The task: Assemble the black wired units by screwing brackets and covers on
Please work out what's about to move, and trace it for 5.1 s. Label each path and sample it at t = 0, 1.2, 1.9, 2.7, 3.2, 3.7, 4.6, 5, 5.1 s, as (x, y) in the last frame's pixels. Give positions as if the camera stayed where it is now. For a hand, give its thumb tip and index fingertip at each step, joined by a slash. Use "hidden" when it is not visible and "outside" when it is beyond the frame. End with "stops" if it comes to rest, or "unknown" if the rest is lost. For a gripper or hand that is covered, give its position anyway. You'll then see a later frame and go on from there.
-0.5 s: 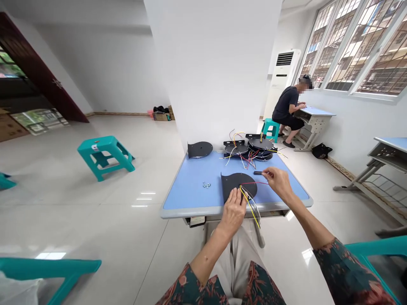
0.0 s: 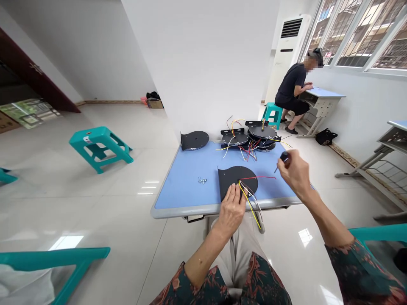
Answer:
black-handled screwdriver: (282, 160) (265, 179) stops
left hand: (239, 200)/(245, 189) (240, 200)/(245, 190) (241, 202)/(246, 190) (241, 201)/(245, 190) (241, 201)/(246, 189) (240, 201)/(245, 190) (251, 191)/(256, 189) (251, 190)/(254, 193) (251, 190)/(254, 192)
right hand: (276, 161)/(278, 158) (265, 181)/(265, 177) (257, 181)/(262, 180) (257, 180)/(261, 185) (255, 179)/(250, 180) (256, 180)/(261, 185) (254, 176)/(261, 186) (253, 175)/(262, 186) (252, 175)/(260, 183)

